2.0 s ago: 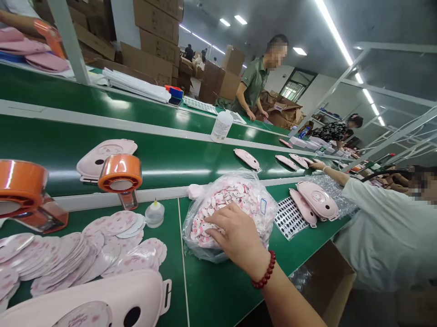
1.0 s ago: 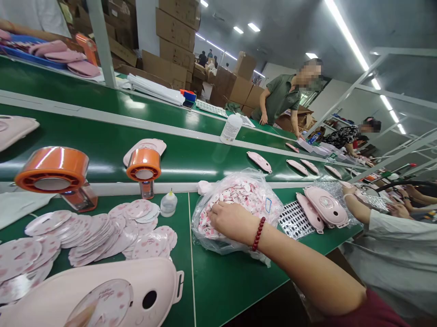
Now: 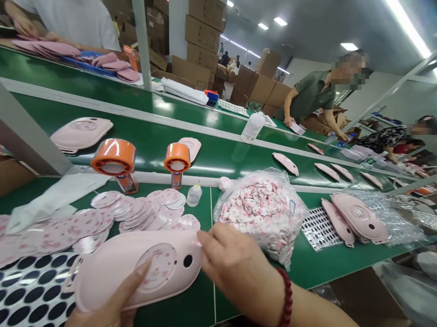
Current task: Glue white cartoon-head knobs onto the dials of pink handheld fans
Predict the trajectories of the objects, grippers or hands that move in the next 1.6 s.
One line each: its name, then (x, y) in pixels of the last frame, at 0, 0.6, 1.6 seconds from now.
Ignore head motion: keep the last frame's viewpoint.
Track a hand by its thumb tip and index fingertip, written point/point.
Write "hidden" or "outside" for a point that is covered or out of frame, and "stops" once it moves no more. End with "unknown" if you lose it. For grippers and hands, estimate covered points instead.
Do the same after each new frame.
pink oval plastic shell with dial: (137, 267) (128, 282) (138, 280)
white cartoon-head knob: (200, 241) (139, 291) (145, 282)
left hand: (147, 264)/(128, 257) (141, 280)/(119, 257) (147, 273)/(137, 263)
right hand: (204, 247)/(200, 242) (124, 305)/(136, 285) (143, 299)/(143, 285)

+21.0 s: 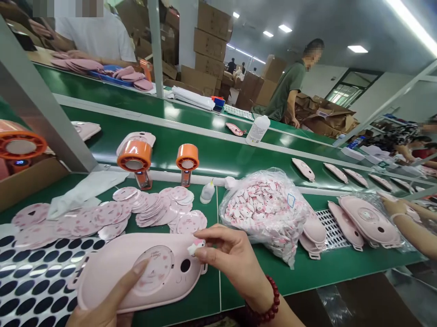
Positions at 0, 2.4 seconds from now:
pink oval plastic shell with dial: (139, 271) (149, 270)
white cartoon-head knob: (196, 247) (159, 274)
left hand: (148, 259)/(126, 245) (156, 267)/(135, 242)
right hand: (192, 256)/(194, 239) (166, 260)/(175, 234)

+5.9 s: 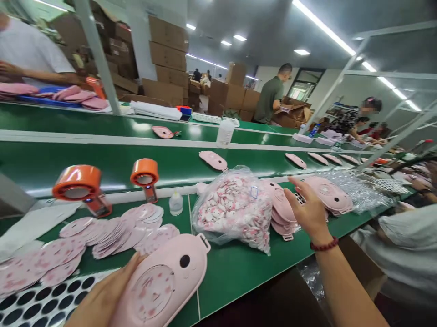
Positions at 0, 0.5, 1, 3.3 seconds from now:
small clear glue bottle with yellow tip: (175, 203) (175, 203) (175, 203) (146, 300)
pink oval plastic shell with dial: hidden (120, 315) (97, 308) outside
right hand: (284, 191)/(284, 180) (139, 296)/(149, 274) (112, 294)/(123, 274) (139, 309)/(136, 298)

